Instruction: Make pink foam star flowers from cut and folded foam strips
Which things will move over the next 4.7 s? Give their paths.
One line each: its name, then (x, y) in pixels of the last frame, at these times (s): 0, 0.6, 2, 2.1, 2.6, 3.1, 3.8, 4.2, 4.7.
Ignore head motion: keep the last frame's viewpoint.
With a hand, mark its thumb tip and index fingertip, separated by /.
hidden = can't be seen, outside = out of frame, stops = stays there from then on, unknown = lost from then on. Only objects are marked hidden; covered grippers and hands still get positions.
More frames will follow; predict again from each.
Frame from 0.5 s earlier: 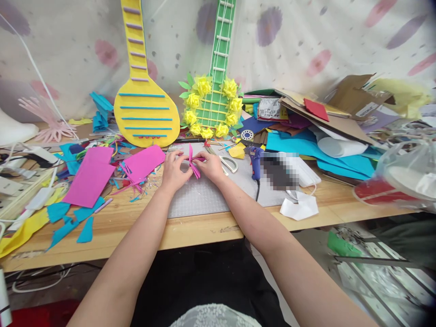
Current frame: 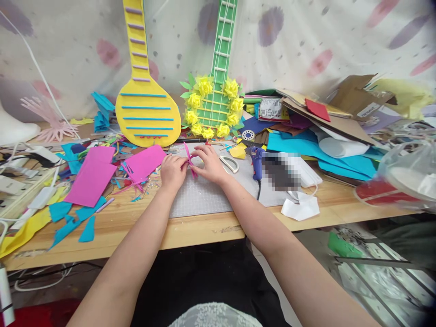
short wooden stick: hidden hidden hidden hidden hidden hidden (206, 149) (203, 141) (196, 141)
left hand: (187, 162)/(188, 161) (190, 163)/(194, 163) (187, 166)/(188, 165) (187, 166)/(188, 165) (178, 163)/(179, 162) (181, 164)/(179, 155) (180, 157)/(181, 149) (198, 146)/(199, 148) (170, 143)/(169, 140)
right hand: (191, 166)/(190, 157) (194, 162)/(194, 162) (199, 165)/(198, 164) (200, 164)/(199, 163) (206, 159)/(202, 156) (221, 147)/(219, 148) (212, 141)/(215, 139) stops

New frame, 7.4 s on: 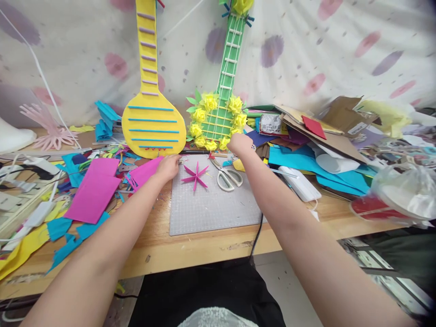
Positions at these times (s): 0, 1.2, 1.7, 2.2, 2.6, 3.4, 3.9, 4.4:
short wooden stick: hidden (212, 169) (213, 169) (212, 162) (211, 157) (211, 159) (210, 161) (197, 172)
long wooden skewer: hidden hidden (117, 168) (105, 155) (135, 158) (129, 170) (132, 174) (132, 174)
small blue foam scrap: hidden hidden (101, 179) (100, 191) stops
left hand: (177, 161)/(182, 157) (130, 181)/(126, 174) (99, 173)/(93, 163) (71, 146)/(69, 147) (131, 153)/(132, 153) (120, 166)/(111, 159) (199, 185)/(195, 172) (194, 178)/(192, 166)
right hand: (232, 146)/(232, 144) (212, 168)/(213, 168) (214, 170)/(213, 168) (232, 151)/(229, 152) (210, 155)/(207, 151) (239, 150)/(238, 146) (210, 161)/(209, 166) (200, 171)/(201, 177)

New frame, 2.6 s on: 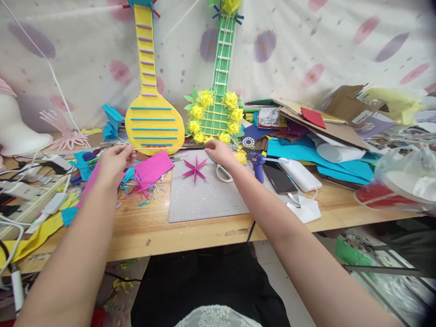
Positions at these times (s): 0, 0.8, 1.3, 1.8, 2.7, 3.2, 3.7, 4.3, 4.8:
short wooden stick: (208, 151) (207, 153) (207, 155) (194, 165) (196, 166) (194, 166) (191, 167) (197, 174) (197, 168)
long wooden skewer: (135, 152) (130, 164) (134, 167) stops
left hand: (132, 148)/(133, 148) (124, 162)/(115, 155) (197, 178)/(193, 166) (191, 171)/(189, 159) (197, 167)/(197, 165) (194, 167)/(193, 172) (171, 160)/(169, 163) (194, 178)/(196, 169) (190, 174)/(191, 165)
right hand: (206, 149)/(204, 145) (236, 144)/(236, 141) (206, 155)/(206, 160) (197, 164)/(199, 171) (200, 163)/(199, 168) (196, 166)/(195, 170) (200, 166)/(201, 169) (201, 175)/(201, 175) (202, 168)/(203, 169)

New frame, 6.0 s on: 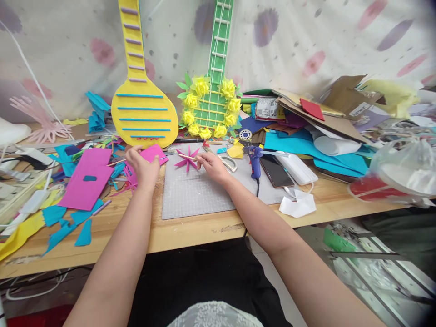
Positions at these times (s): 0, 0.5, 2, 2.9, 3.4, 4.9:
left hand: (157, 155)/(145, 149) (180, 155)/(176, 156) (187, 160)/(188, 156) (190, 165)/(193, 165) stops

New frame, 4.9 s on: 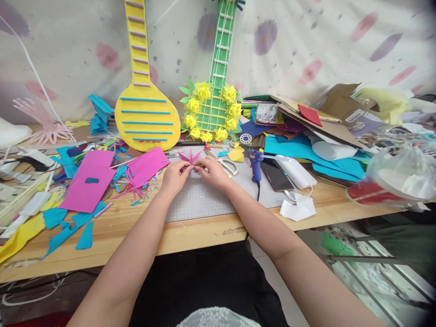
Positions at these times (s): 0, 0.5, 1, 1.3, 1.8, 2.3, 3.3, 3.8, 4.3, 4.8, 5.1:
short wooden stick: (193, 166) (169, 157) (166, 154) (166, 153) (168, 155) (172, 155) (183, 152) (182, 155) (184, 156) stops
black and yellow utility knife: hidden hidden hidden (253, 146) (257, 124) (206, 123) (210, 159) stops
left hand: (192, 166)/(194, 167) (179, 151)/(179, 154) (169, 152)/(171, 160) (167, 154)/(170, 158) (170, 156)/(171, 159) (175, 161)/(174, 161) (185, 162)/(184, 161) (190, 165)/(186, 164) (192, 168)/(186, 167) stops
right hand: (196, 168)/(192, 168) (177, 157)/(180, 158) (254, 145)/(256, 142) (254, 154)/(252, 149) (258, 122)/(254, 130) (205, 126)/(205, 125) (212, 164)/(211, 155) (214, 167)/(210, 157) (216, 166)/(214, 161) stops

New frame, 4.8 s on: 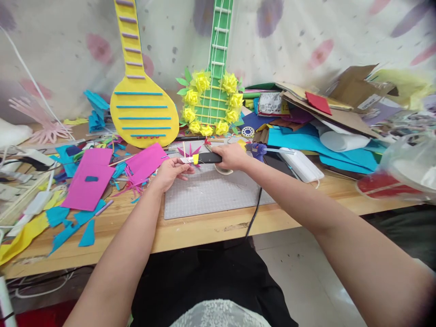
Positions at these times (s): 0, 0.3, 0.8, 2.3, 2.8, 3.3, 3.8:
black and yellow utility knife: (211, 158) (210, 158) (207, 152) (216, 137) (207, 156) (208, 150) (212, 145)
right hand: (217, 162)/(214, 157) (216, 161)/(213, 157) (212, 154)/(209, 149) (220, 145)/(220, 140) (211, 160)/(209, 153) (213, 154)/(212, 149) (216, 151)/(214, 146)

